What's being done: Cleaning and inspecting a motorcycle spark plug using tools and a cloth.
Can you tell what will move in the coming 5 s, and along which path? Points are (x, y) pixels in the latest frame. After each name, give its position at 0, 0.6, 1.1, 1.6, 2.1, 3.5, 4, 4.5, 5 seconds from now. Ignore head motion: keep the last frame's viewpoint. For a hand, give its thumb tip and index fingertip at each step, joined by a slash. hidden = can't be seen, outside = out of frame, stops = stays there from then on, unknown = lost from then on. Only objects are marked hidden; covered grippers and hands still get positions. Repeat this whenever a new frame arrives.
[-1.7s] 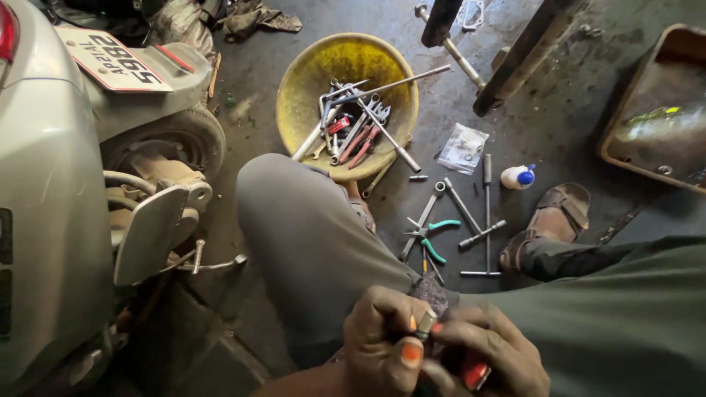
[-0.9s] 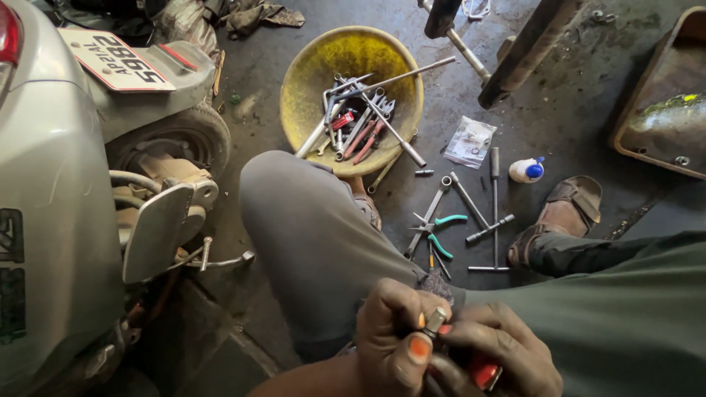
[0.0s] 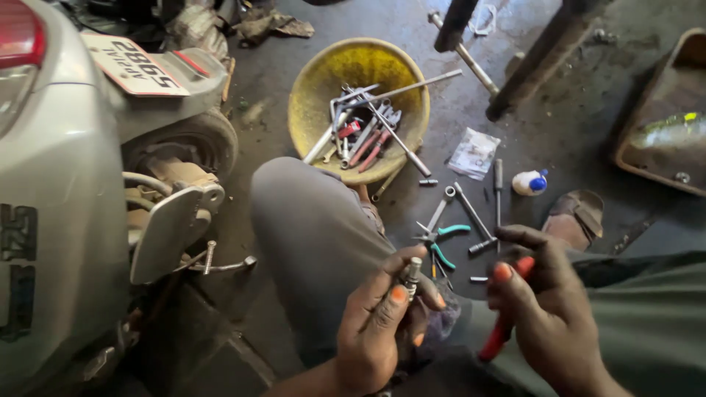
small metal spark plug: (410, 280) (413, 317) (430, 339) (395, 321) (397, 322) (398, 328) (398, 328) (398, 326) (396, 315)
red utility knife: (505, 312) (497, 334) (494, 355) (463, 345) (455, 353) (447, 371) (445, 373) (443, 373) (454, 363)
left hand: (399, 290)/(419, 253) (422, 349)/(430, 288) (446, 391)/(439, 303) (394, 340)/(411, 293) (393, 333)/(397, 312) (394, 333)/(402, 317) (391, 330)/(397, 318) (394, 331)/(398, 318) (396, 323)/(396, 303)
right hand: (488, 288)/(494, 251) (491, 348)/(480, 323) (448, 347)/(454, 330) (470, 347)/(456, 330) (458, 353)/(448, 341) (436, 352)/(417, 352) (438, 353)/(420, 361) (434, 351)/(418, 362) (439, 341)/(435, 355)

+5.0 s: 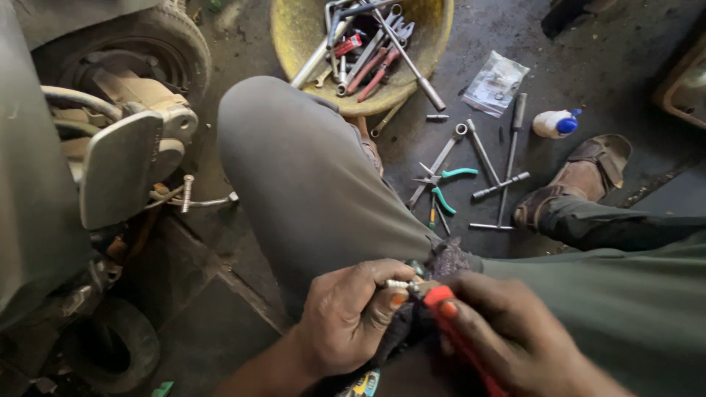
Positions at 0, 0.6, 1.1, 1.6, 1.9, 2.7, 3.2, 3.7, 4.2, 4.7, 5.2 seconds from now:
small metal spark plug: (406, 286) (412, 281) (411, 282) (413, 287) (416, 288) (417, 276) (422, 338) (417, 337) (425, 317) (433, 297) (425, 294)
red utility knife: (461, 334) (446, 312) (444, 309) (460, 341) (460, 341) (473, 314) (479, 334) (468, 333) (464, 316) (465, 325) (449, 321)
left hand: (406, 296)/(406, 271) (411, 294)/(410, 270) (414, 296)/(412, 269) (415, 291)/(415, 276) (420, 296)/(417, 278) (425, 274)/(429, 276) (430, 290)/(423, 317) (443, 270)/(425, 306) (436, 258)/(441, 279) (418, 324)/(452, 275) (414, 319)/(440, 275)
right hand: (446, 310)/(439, 324) (450, 322)/(435, 305) (445, 319)/(431, 296) (449, 315)/(434, 327) (449, 313)/(433, 332) (458, 321)/(456, 321) (441, 335)/(445, 315) (438, 333)/(443, 311) (441, 310)/(447, 299) (442, 308)/(448, 300) (430, 307)/(436, 296)

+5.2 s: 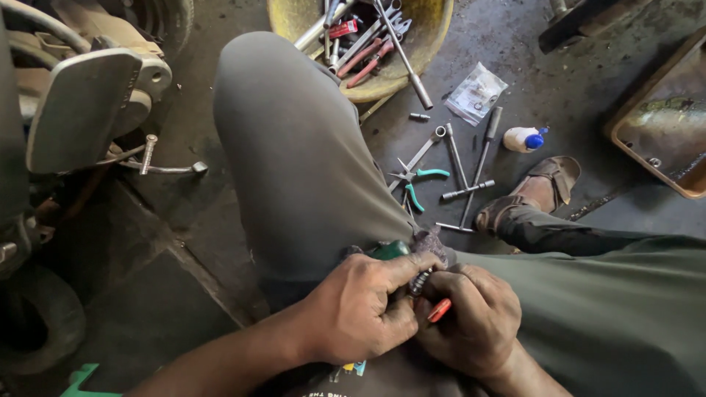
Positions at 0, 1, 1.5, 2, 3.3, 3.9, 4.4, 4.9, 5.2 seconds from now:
small metal spark plug: (420, 282) (417, 274) (417, 283) (418, 280) (433, 271) (439, 272) (441, 266) (425, 251) (416, 227)
red utility knife: (439, 311) (464, 295) (465, 286) (441, 298) (470, 316) (468, 315) (463, 296) (506, 218) (488, 289)
left hand: (409, 306)/(439, 266) (414, 286)/(432, 263) (416, 283)/(436, 255) (422, 282)/(427, 245) (422, 291)/(450, 245) (429, 288)/(460, 238) (434, 294)/(452, 241) (414, 255)/(441, 232) (405, 228)/(419, 214)
right hand: (420, 296)/(430, 286) (431, 286)/(440, 269) (428, 295)/(437, 245) (418, 300)/(432, 249) (436, 296)/(447, 276) (443, 289)/(453, 277) (449, 273)/(458, 268) (500, 231)/(504, 208) (493, 291)/(480, 266)

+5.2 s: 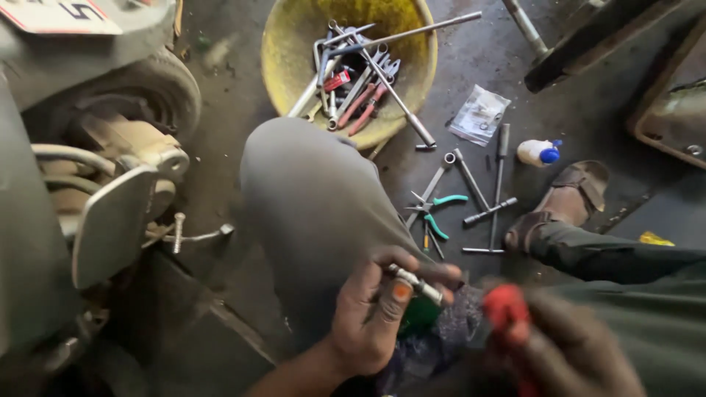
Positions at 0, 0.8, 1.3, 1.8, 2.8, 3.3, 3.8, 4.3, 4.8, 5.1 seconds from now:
small metal spark plug: (417, 283) (443, 287) (442, 298) (412, 301) (398, 313) (398, 308) (399, 306) (402, 303) (402, 300) (405, 309)
red utility knife: (511, 325) (473, 336) (471, 348) (444, 305) (443, 301) (435, 302) (436, 301) (434, 305) (434, 310) (439, 313)
left hand: (405, 288)/(419, 268) (425, 295)/(426, 282) (424, 310)/(422, 293) (401, 320)/(401, 296) (387, 332)/(382, 323) (387, 329)/(386, 318) (386, 332)/(392, 315) (393, 333)/(391, 318) (388, 332)/(392, 293) (398, 327)/(384, 286)
right hand: (515, 328)/(499, 301) (472, 342)/(452, 310) (470, 337)/(459, 339) (450, 322)/(443, 298) (432, 314)/(431, 324) (429, 318)/(434, 314) (429, 317)/(436, 305) (430, 316)/(440, 305) (435, 326)/(457, 311) (447, 330)/(450, 310)

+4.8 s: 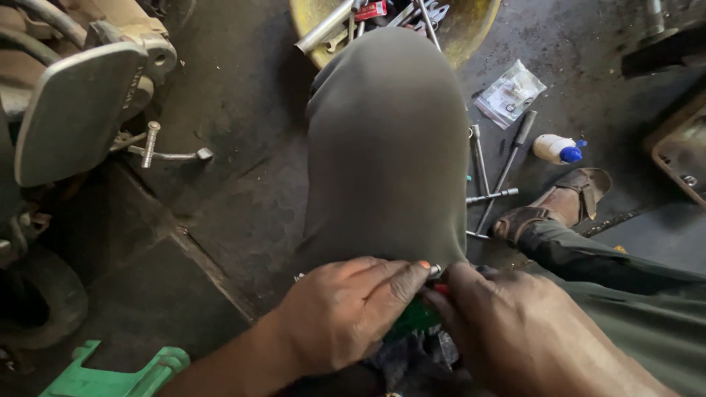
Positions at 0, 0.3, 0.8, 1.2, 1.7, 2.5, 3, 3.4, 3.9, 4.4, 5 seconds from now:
small metal spark plug: (431, 270) (433, 280) (437, 271) (419, 283) (413, 287) (406, 282) (403, 278) (404, 286) (410, 280) (408, 275) (416, 271)
red utility knife: (441, 289) (452, 293) (439, 290) (449, 297) (445, 299) (458, 307) (439, 284) (440, 293) (473, 325) (453, 303) (432, 285)
left hand: (406, 301)/(425, 259) (414, 297)/(422, 250) (410, 291)/(429, 255) (412, 292)/(422, 270) (409, 294)/(421, 275) (406, 295)/(414, 268) (398, 296)/(384, 273) (397, 297)/(388, 282) (400, 296)/(387, 278) (394, 290)/(385, 275) (410, 295)/(400, 285)
right hand: (439, 306)/(465, 296) (458, 312)/(463, 293) (441, 311)/(452, 306) (448, 320)/(465, 319) (450, 320)/(453, 313) (446, 311)/(445, 314) (442, 296)/(440, 297) (437, 306)/(438, 315) (436, 295)/(435, 321) (428, 294)/(425, 302) (433, 306)/(453, 300)

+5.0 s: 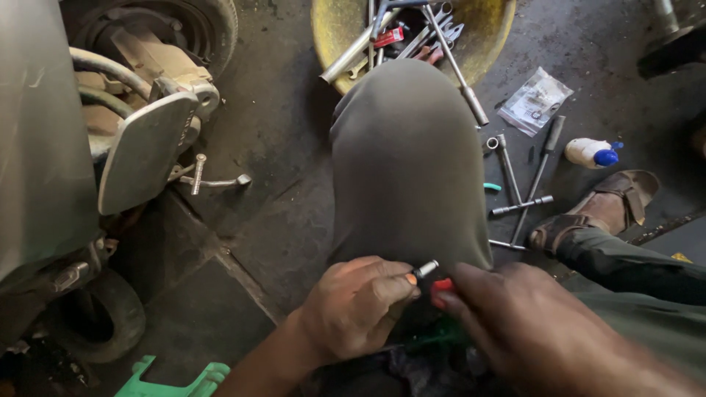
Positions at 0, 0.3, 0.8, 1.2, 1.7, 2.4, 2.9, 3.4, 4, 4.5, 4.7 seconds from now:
small metal spark plug: (421, 271) (424, 268) (420, 265) (417, 272) (412, 273) (399, 270) (395, 268) (396, 260) stops
red utility knife: (443, 287) (442, 288) (429, 290) (422, 288) (413, 288) (407, 290) (406, 291) (406, 285) (406, 284) (410, 286) (413, 282)
left hand: (418, 295)/(406, 284) (415, 290)/(411, 283) (408, 288)/(407, 272) (401, 284)/(414, 260) (403, 276)/(411, 262) (391, 278)/(404, 273) (387, 279)/(408, 281) (391, 269)/(411, 266) (394, 271)/(410, 268) (384, 274)/(420, 263) (384, 264)/(421, 249)
right hand: (445, 308)/(465, 302) (451, 312)/(472, 299) (447, 312)/(460, 304) (449, 319)/(446, 269) (440, 315)/(438, 263) (435, 313)/(435, 256) (430, 310)/(430, 254) (432, 307)/(434, 254) (435, 309)/(427, 251) (440, 319)/(430, 258) (445, 320)/(438, 264)

